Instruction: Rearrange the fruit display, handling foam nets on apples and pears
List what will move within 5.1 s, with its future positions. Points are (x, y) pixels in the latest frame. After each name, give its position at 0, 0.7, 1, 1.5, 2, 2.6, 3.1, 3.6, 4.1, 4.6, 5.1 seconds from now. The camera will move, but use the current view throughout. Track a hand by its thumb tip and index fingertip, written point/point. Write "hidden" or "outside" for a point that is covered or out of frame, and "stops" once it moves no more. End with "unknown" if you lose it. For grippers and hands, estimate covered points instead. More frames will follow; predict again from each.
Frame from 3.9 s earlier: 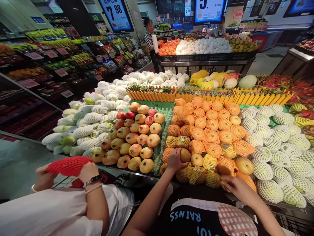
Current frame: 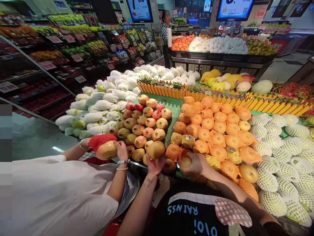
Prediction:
round brown pear: (156, 150) (177, 151) (186, 152) (188, 154) stops
round brown pear: (199, 175) (199, 175) (199, 175) (199, 175) (201, 174) (200, 176) (198, 179) (205, 178) stops
yellow foam net: (198, 175) (198, 175) (198, 175) (198, 175) (201, 175) (200, 176) (198, 176) (192, 162) (210, 176) (231, 187) (235, 197)
left hand: (147, 152)/(159, 146) (183, 159)/(175, 145) (190, 162)/(185, 147) (193, 162)/(188, 147) (198, 167)/(197, 172) (199, 172)/(196, 168) (194, 170)/(194, 171) (183, 155)/(185, 156) (202, 190)/(202, 171) (198, 181)/(205, 175) (237, 219)/(245, 212)

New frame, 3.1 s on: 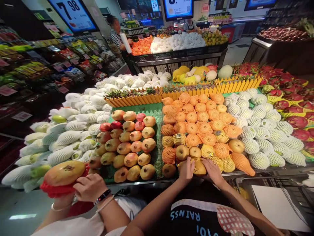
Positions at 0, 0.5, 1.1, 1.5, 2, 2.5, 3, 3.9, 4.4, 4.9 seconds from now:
round brown pear: (199, 168) (204, 165) (202, 167) stops
yellow foam net: (198, 166) (188, 156) (208, 161) (226, 162) (231, 169) outside stops
yellow foam net: hidden hidden hidden hidden hidden (216, 165) (212, 163) (212, 163) (210, 162) (197, 156)
left hand: (193, 162)/(193, 163) (178, 152)/(180, 153) (205, 176)/(200, 159) (200, 170)/(203, 162) (237, 184)/(241, 176) (210, 157)/(211, 153) (205, 154)/(204, 154) (211, 172)/(210, 163) (211, 170)/(210, 163) (192, 150)/(191, 153)
right hand: (203, 173)/(198, 161) (201, 171)/(205, 158) (205, 173)/(201, 158) (230, 163)/(227, 156) (234, 166)/(226, 165) unknown

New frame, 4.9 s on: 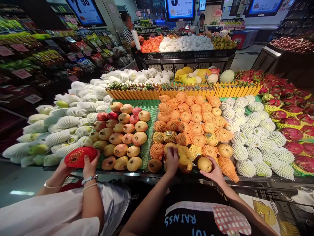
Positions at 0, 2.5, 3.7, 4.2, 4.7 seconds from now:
yellow foam net: (181, 154) (169, 164) (160, 155) (157, 164) (153, 167)
yellow foam net: (195, 152) (194, 153) (160, 143) (156, 151) (152, 153)
left hand: (177, 147)/(176, 151) (163, 153)/(162, 157) (152, 148)/(151, 151) (149, 157)/(148, 160) (145, 159)/(143, 162)
right hand: (199, 171)/(205, 158) (194, 152)/(188, 152) (194, 157)/(201, 144) (194, 160)/(196, 147) (198, 157)/(188, 154)

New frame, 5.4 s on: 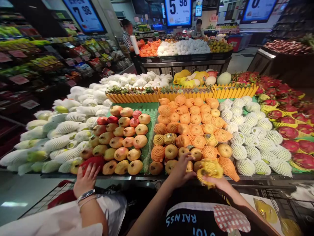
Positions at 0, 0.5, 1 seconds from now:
left hand: (193, 171)/(193, 160) (162, 158)/(157, 151) (162, 158)/(155, 146)

